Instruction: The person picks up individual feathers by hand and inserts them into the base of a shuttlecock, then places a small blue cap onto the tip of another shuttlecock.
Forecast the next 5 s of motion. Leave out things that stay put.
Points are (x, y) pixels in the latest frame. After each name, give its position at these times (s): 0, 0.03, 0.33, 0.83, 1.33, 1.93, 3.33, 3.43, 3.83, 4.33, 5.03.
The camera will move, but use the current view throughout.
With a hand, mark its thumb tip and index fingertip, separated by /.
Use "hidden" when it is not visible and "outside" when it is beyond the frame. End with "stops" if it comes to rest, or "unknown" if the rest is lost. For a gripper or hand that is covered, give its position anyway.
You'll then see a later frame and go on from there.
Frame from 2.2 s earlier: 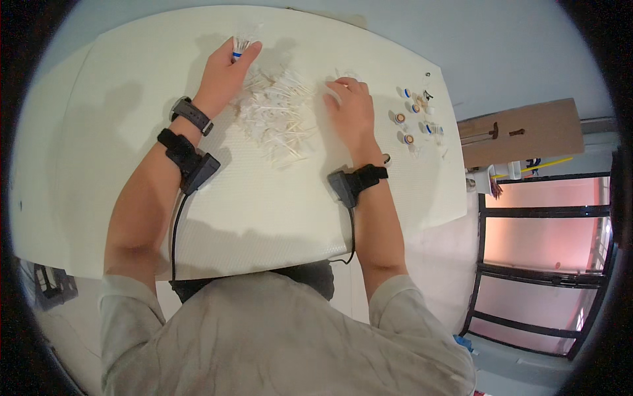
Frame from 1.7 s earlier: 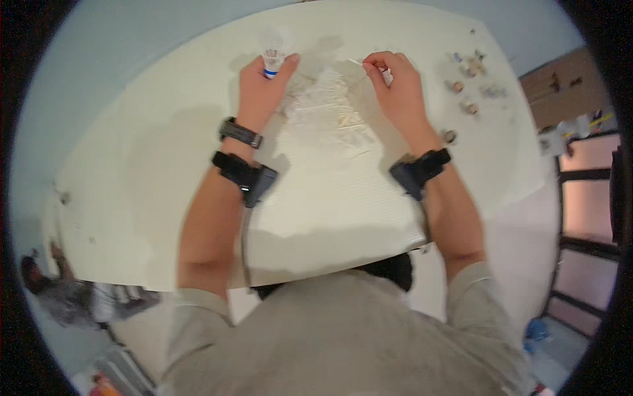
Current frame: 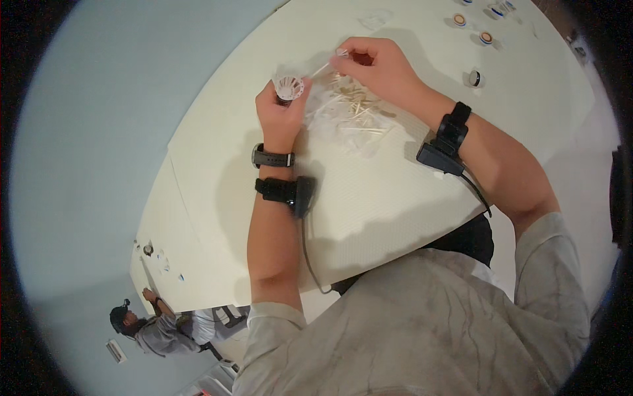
white shuttlecock with blue band: (289, 88) (289, 87) (291, 82) (296, 84) (296, 85) (298, 87) (304, 89) stops
right hand: (333, 65)/(338, 67) (335, 63)/(339, 65) (332, 60)/(337, 61) (331, 59)/(337, 61) (331, 64)/(335, 61) (333, 68)/(335, 62) (325, 79)/(331, 75) stops

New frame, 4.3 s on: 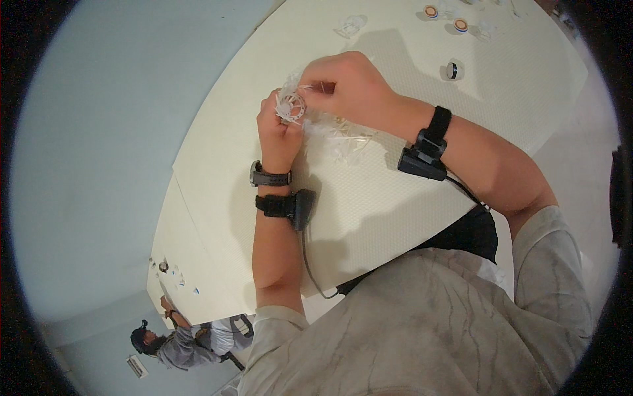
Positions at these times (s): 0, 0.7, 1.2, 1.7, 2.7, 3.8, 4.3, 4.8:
white shuttlecock with blue band: (290, 107) (293, 108) (262, 102) (261, 101) (270, 106) stops
white feather: hidden hidden hidden hidden (304, 94) (304, 83) (304, 76) (301, 81)
left hand: (300, 108)/(296, 96) (301, 106)/(299, 97) (278, 96)/(279, 95) (275, 94)/(282, 95) (286, 99)/(283, 96) (295, 104)/(296, 105) (292, 100)/(290, 98) (290, 100)/(289, 97)
right hand: (305, 95)/(313, 90) (307, 95)/(310, 91) (326, 84)/(328, 76) (318, 104)/(317, 99) (310, 96)/(310, 89) (300, 94)/(312, 95) (307, 79)/(315, 80) (304, 84)/(306, 83)

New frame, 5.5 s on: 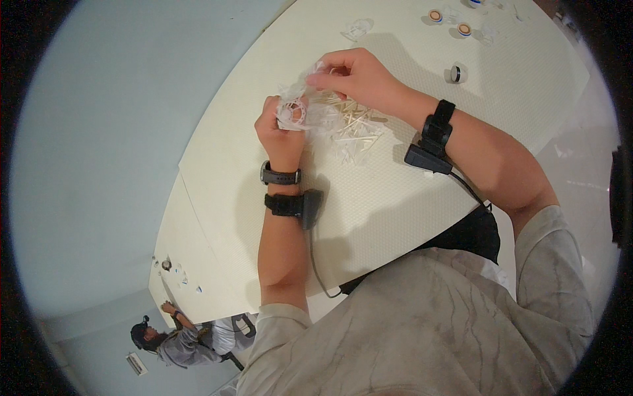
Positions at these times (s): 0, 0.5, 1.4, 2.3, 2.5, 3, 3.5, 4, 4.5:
white shuttlecock with blue band: (291, 114) (278, 113) (288, 106) (296, 107) (295, 106) (294, 108) (292, 108) (291, 109) (296, 108)
white feather: (311, 78) (308, 80) (307, 81) (307, 89) stops
left hand: (301, 102)/(295, 100) (295, 101)/(293, 99) (305, 103)/(300, 95) (311, 105)/(303, 99) (314, 105)/(301, 99) (314, 106)/(303, 101) (311, 105)/(303, 99) stops

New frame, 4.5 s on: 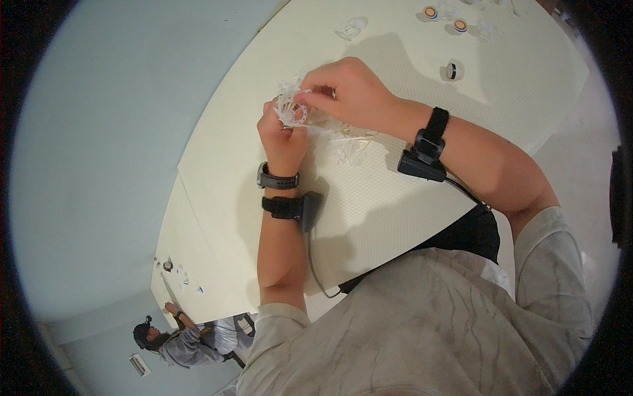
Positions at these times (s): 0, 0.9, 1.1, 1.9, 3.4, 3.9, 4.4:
white shuttlecock with blue band: (291, 111) (285, 106) (268, 108) (271, 108) (284, 110) stops
left hand: (303, 109)/(299, 104) (295, 102)/(290, 101) (283, 98)/(281, 102) (289, 100)/(291, 95) (303, 105)/(301, 105) (298, 102)/(292, 101) (294, 103)/(289, 102)
right hand: (302, 99)/(307, 97) (308, 95)/(311, 87) (328, 106)/(330, 100) (316, 88)/(318, 85) (311, 84)/(321, 83) (303, 88)/(318, 92) (301, 99)/(313, 96)

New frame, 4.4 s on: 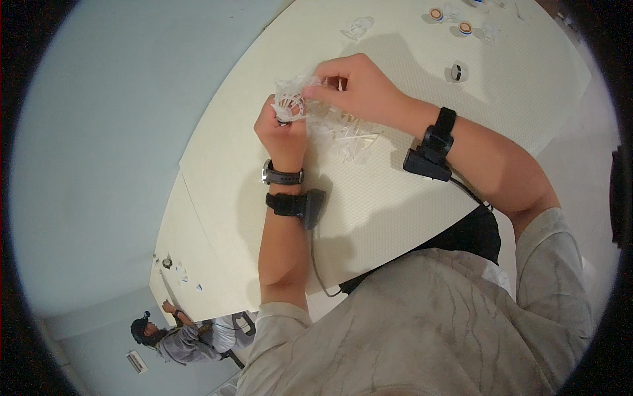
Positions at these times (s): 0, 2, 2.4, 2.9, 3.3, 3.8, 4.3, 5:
white shuttlecock with blue band: (289, 107) (279, 107) stops
white feather: hidden (311, 82) (315, 66) (312, 72) (301, 81) (299, 84) (301, 81) (300, 88)
right hand: (307, 96)/(319, 94) (315, 87)/(317, 82) (312, 72)/(316, 70) (313, 70)/(315, 73) (305, 77)/(309, 86) (306, 83)/(312, 86) (304, 80)/(310, 81) (306, 88)/(310, 93)

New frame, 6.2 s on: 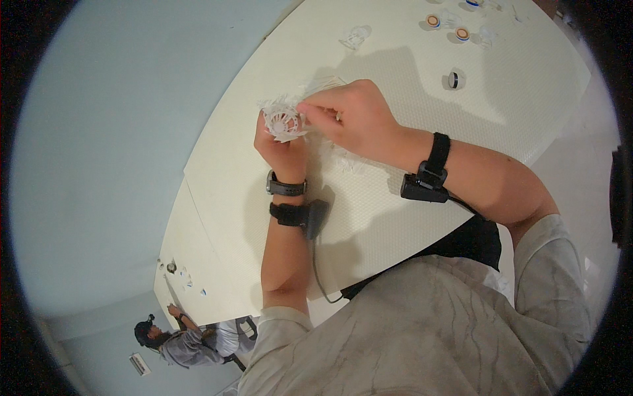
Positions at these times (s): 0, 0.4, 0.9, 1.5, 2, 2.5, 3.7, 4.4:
white shuttlecock with blue band: hidden (284, 122) (284, 120) (287, 121) (281, 117) (279, 118) (291, 113) (297, 122)
white feather: hidden hidden hidden hidden hidden (315, 109) (322, 95) (327, 94)
right hand: (304, 112)/(310, 117) (305, 110)/(310, 115) (305, 108)/(308, 113) (303, 114)/(310, 120) (301, 114)/(306, 112) (316, 115)/(319, 110) (322, 96)/(322, 95) (325, 96)/(327, 97)

